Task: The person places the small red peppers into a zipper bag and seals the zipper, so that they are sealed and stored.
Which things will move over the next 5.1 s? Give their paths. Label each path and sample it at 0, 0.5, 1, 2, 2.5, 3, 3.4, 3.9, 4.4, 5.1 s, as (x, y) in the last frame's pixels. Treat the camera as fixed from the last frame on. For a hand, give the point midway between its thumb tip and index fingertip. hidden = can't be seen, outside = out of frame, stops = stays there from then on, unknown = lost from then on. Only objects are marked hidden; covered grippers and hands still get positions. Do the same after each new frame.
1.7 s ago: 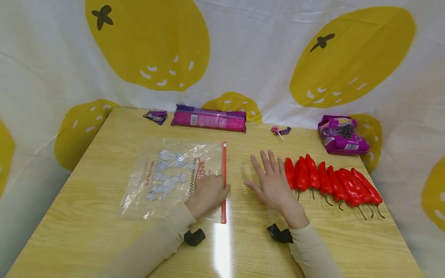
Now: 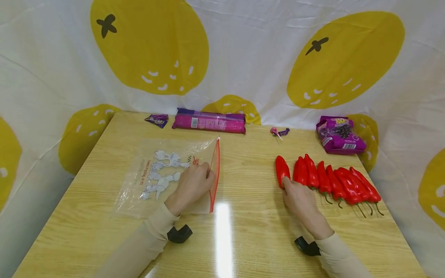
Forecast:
small red pepper: (282, 171) (279, 168) (280, 168) (280, 170) (280, 170) (277, 166) (278, 168) (240, 169) (215, 169) (182, 169)
left hand: (207, 176) (207, 176) (207, 176) (197, 167) (194, 165) (198, 167) (201, 168) (205, 171) (209, 173) (212, 173)
right hand: (288, 191) (290, 185) (285, 187) (219, 188) (219, 187) (279, 175) (283, 182) (253, 177) (211, 177) (210, 176)

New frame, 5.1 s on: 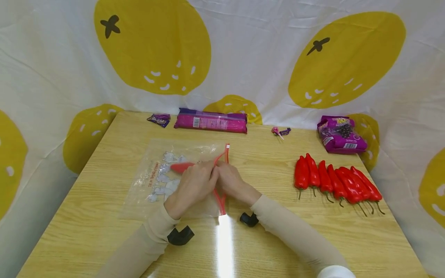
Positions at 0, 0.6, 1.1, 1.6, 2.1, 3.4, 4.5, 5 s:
small red pepper: (301, 173) (299, 169) (298, 168) (268, 167) (221, 182) (180, 173) stops
small red pepper: (313, 171) (313, 171) (313, 171) (313, 171) (313, 171) (313, 171) (303, 167) (253, 176)
right hand: (212, 175) (285, 164) (298, 178) (278, 173) (225, 185) (211, 175) (311, 178) (265, 178)

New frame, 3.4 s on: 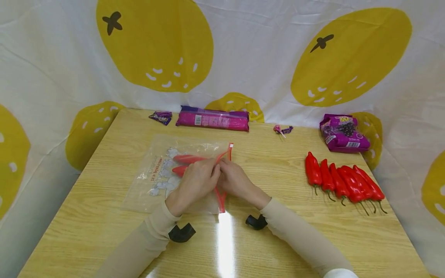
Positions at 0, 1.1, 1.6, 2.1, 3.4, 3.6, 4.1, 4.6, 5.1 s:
small red pepper: (313, 169) (306, 166) (255, 175) (222, 186) (177, 178) stops
small red pepper: (327, 176) (327, 176) (327, 176) (327, 176) (327, 176) (327, 176) (327, 176) (323, 172) (318, 171)
right hand: (213, 173) (314, 176) (267, 177) (224, 189) (209, 180) (209, 179) (276, 165) (333, 178) (326, 183)

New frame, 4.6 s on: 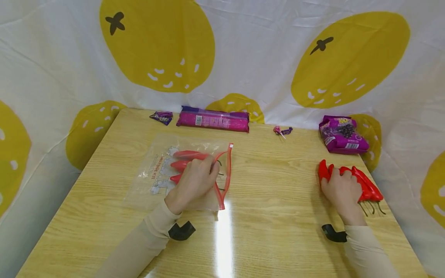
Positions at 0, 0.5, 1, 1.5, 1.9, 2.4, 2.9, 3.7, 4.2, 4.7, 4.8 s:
small red pepper: (323, 172) (318, 170) (260, 173) (228, 180) (185, 172) (177, 169) stops
small red pepper: (332, 169) (332, 169) (332, 169) (332, 169) (332, 169) (332, 169) (332, 169) (328, 175) (325, 177) (307, 169) (294, 169)
right hand: (332, 178) (325, 184) (268, 177) (231, 183) (213, 179) (208, 173) (231, 175) (335, 182) (332, 186) (312, 176) (299, 173)

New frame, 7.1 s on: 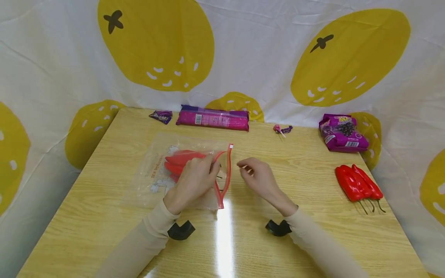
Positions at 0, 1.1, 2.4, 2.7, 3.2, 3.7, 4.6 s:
small red pepper: (348, 185) (343, 179) (232, 184) (220, 188) (173, 186) (167, 187) (166, 189)
right hand: (240, 167) (349, 191) (243, 185) (224, 190) (206, 186) (203, 184) (319, 167)

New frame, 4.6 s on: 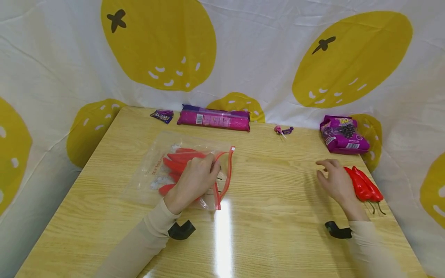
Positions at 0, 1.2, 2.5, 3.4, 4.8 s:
small red pepper: (359, 185) (328, 169) (171, 164) (165, 164) (165, 164)
small red pepper: (369, 184) (369, 184) (369, 184) (369, 184) (360, 180)
right hand: (319, 168) (331, 173) (213, 178) (215, 176) (369, 189)

